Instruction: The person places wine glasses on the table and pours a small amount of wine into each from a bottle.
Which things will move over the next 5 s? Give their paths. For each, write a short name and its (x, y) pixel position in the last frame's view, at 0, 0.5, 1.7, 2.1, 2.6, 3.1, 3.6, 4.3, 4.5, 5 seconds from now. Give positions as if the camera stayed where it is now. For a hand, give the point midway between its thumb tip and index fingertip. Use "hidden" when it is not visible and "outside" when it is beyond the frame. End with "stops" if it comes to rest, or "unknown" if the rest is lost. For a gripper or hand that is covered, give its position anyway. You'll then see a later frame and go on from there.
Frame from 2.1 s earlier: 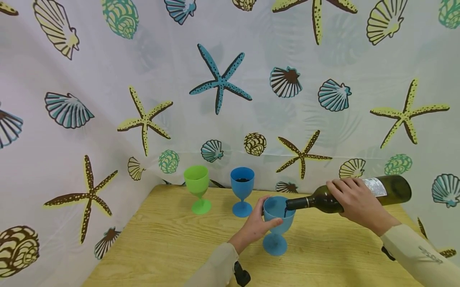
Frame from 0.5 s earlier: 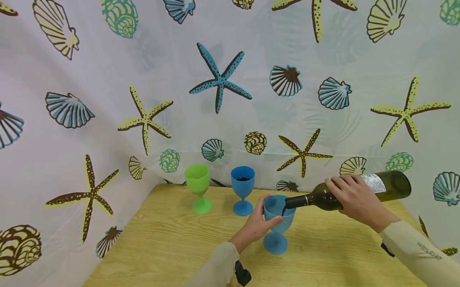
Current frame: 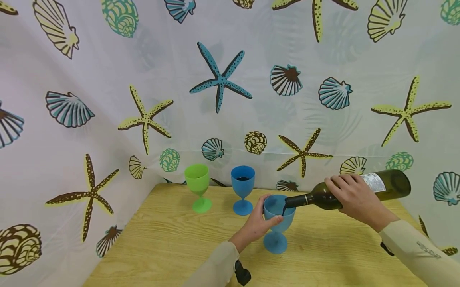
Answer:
dark green wine bottle: (353, 191) (352, 191) (352, 189) (352, 188) (351, 188) (351, 187) (350, 186) (350, 184) stops
right hand: (309, 189) (308, 188) (308, 186) (308, 184) (308, 185) (307, 183) (307, 181) (303, 176) stops

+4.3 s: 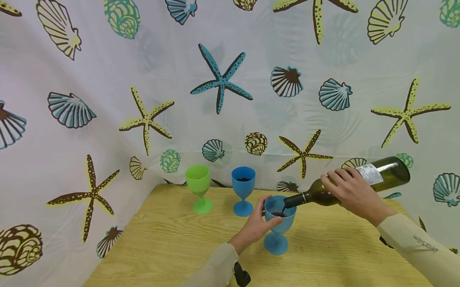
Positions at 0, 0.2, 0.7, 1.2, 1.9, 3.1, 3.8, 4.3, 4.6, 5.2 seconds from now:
dark green wine bottle: (350, 185) (349, 184) (347, 183) (347, 182) (347, 180) (349, 201) (347, 214) (349, 217) (351, 218) (345, 213)
right hand: (304, 177) (304, 178) (303, 177) (303, 175) (304, 174) (307, 195) (307, 202) (309, 204) (312, 204) (313, 197)

